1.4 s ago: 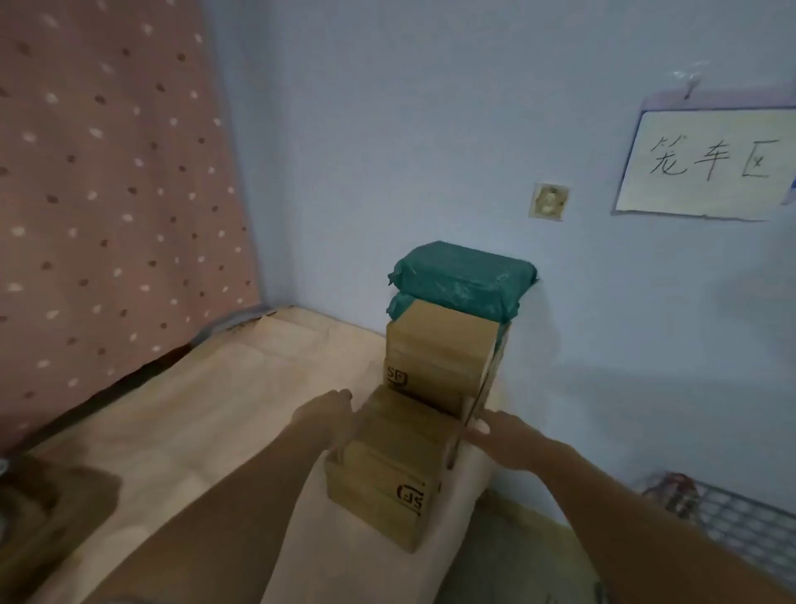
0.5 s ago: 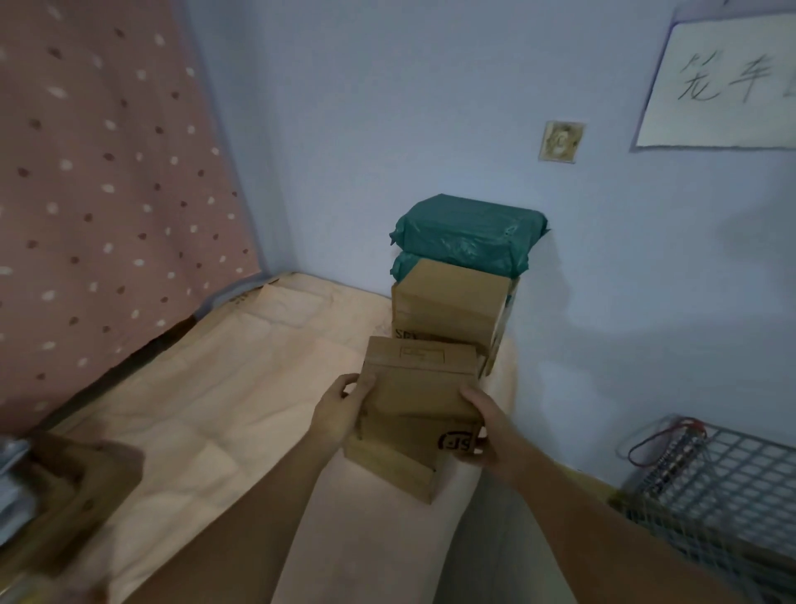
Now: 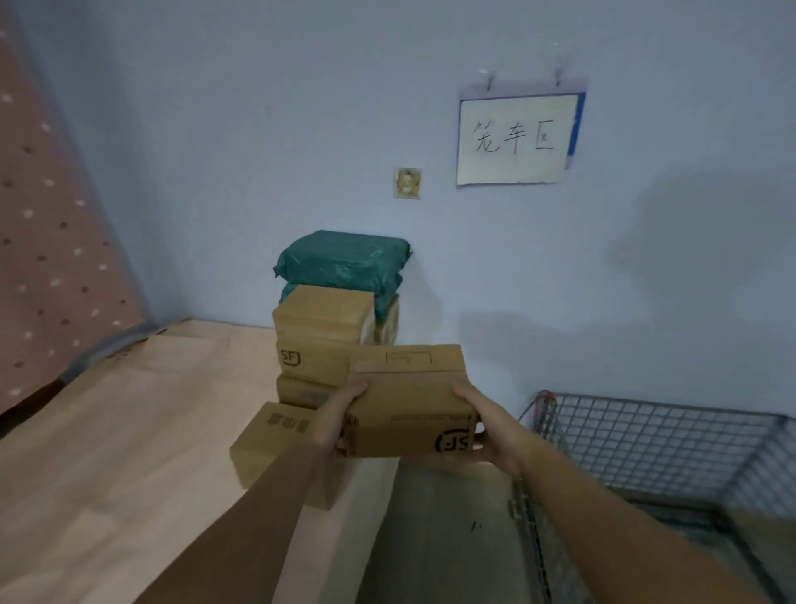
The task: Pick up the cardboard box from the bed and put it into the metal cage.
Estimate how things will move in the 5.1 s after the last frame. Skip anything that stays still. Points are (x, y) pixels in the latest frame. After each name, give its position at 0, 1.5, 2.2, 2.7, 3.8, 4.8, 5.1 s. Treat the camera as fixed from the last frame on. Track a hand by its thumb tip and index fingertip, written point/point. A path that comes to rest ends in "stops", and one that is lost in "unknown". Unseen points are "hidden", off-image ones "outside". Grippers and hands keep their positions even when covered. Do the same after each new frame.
brown SF cardboard box: (408, 399) outside outside outside (724, 511) outside hidden
left hand: (370, 382)/(367, 391) outside outside outside (712, 518)/(693, 518) (773, 379)/(730, 372) outside/(760, 331)
right hand: (453, 384)/(444, 393) outside outside outside (747, 532)/(745, 533) (787, 372)/(759, 363) outside/(777, 312)

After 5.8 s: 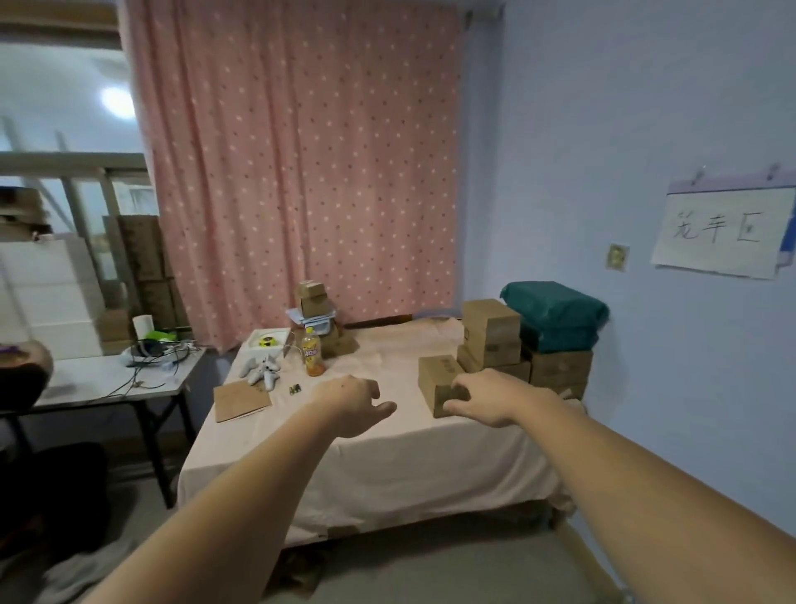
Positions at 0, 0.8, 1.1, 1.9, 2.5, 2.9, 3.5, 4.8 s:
cardboard box with Chinese print: (440, 384) (440, 384) (440, 384) (440, 384) (445, 380) (443, 360) (481, 375) outside
left hand: (395, 402)/(374, 395) (387, 344)/(374, 349) (400, 340)/(390, 345) (435, 352)/(428, 355) (442, 361)/(433, 362) (439, 336)/(436, 346) (473, 347)/(477, 358) outside
right hand: (442, 404)/(455, 396) (422, 351)/(432, 352) (425, 347)/(439, 350) (457, 368)/(466, 377) (449, 382)/(459, 399) (458, 356)/(467, 373) (504, 374)/(507, 391) unknown

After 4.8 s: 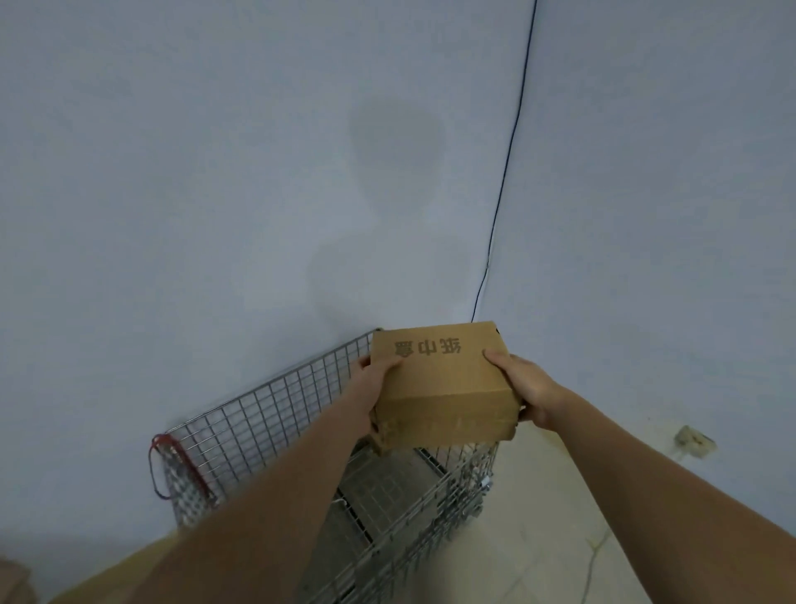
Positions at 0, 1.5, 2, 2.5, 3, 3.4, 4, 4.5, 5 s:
cardboard box with Chinese print: (443, 384) (356, 384) (348, 429) (353, 434) (352, 430) (352, 430) hidden hidden hidden
left hand: (404, 356)/(381, 361) (333, 371)/(308, 393) (355, 430)/(331, 439) (358, 442)/(339, 446) (353, 421)/(338, 420) (285, 328)/(267, 331) (48, 599)/outside unknown
right hand: (485, 348)/(483, 360) (372, 373)/(381, 380) (360, 427)/(368, 440) (371, 443)/(370, 429) (364, 410)/(365, 406) (295, 310)/(296, 312) (135, 481)/(92, 481) outside outside

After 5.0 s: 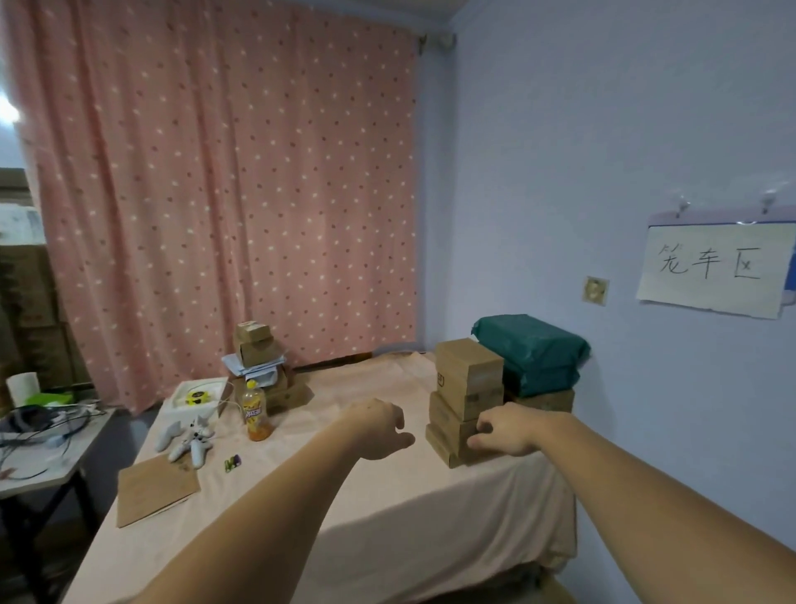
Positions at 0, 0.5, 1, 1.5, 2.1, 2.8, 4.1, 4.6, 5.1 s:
plain cardboard box: (469, 364) (469, 364) (469, 364) (468, 362) (466, 351) (495, 360) hidden hidden hidden
left hand: (413, 434)/(397, 424) (404, 379)/(398, 371) (442, 360)/(438, 357) (461, 334)/(432, 343) (461, 330)/(440, 342) (481, 328)/(492, 349) unknown
right hand: (466, 439)/(480, 436) (447, 389)/(459, 389) (471, 362)/(485, 366) (487, 342)/(505, 348) (478, 335)/(484, 346) (494, 337)/(505, 347) unknown

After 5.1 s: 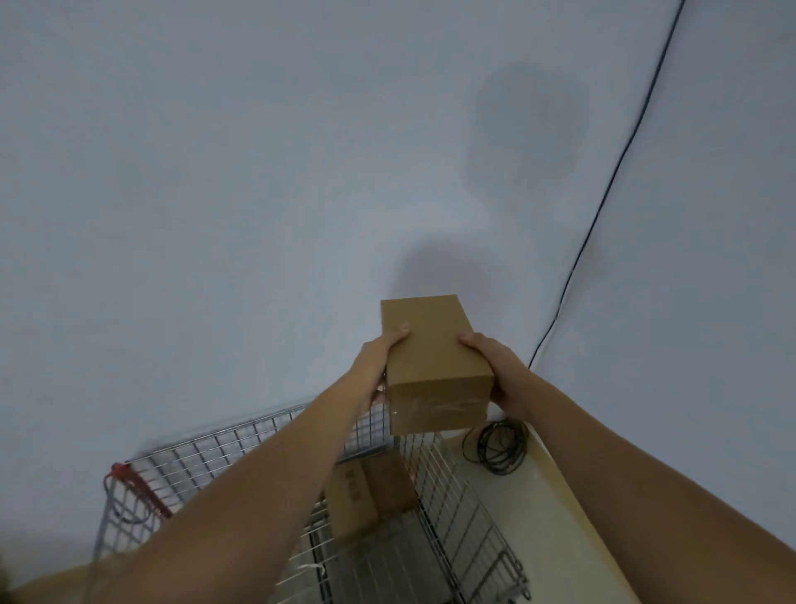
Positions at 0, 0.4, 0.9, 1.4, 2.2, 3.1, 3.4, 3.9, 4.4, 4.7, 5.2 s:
plain cardboard box: (434, 361) (400, 372) (376, 463) (389, 474) (395, 478) stops
left hand: (411, 326)/(406, 344) (383, 340)/(370, 360) (364, 435)/(356, 444) (373, 468)/(369, 469) (359, 449)/(353, 444) unknown
right hand: (455, 334)/(457, 346) (415, 340)/(415, 349) (391, 433)/(394, 441) (391, 469)/(405, 459) (375, 440)/(373, 436) outside unknown

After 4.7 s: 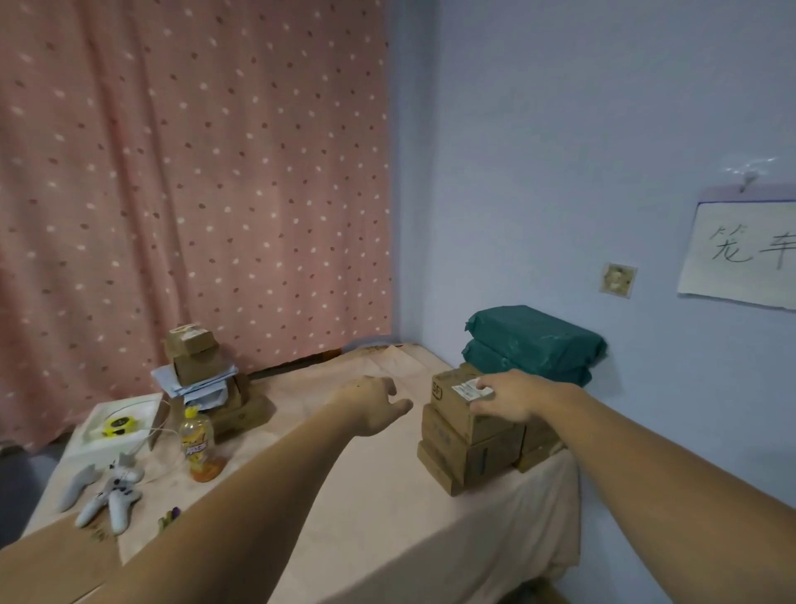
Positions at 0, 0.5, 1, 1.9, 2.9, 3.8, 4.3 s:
SF box with white label: (470, 401) (470, 401) (470, 401) (479, 364) outside hidden hidden
left hand: (410, 400)/(389, 390) (437, 359)/(419, 358) (455, 363)/(440, 368) (474, 339)/(461, 354) outside unknown
right hand: (468, 404)/(474, 383) (481, 367)/(493, 364) (490, 380)/(514, 382) (505, 350)/(515, 380) outside unknown

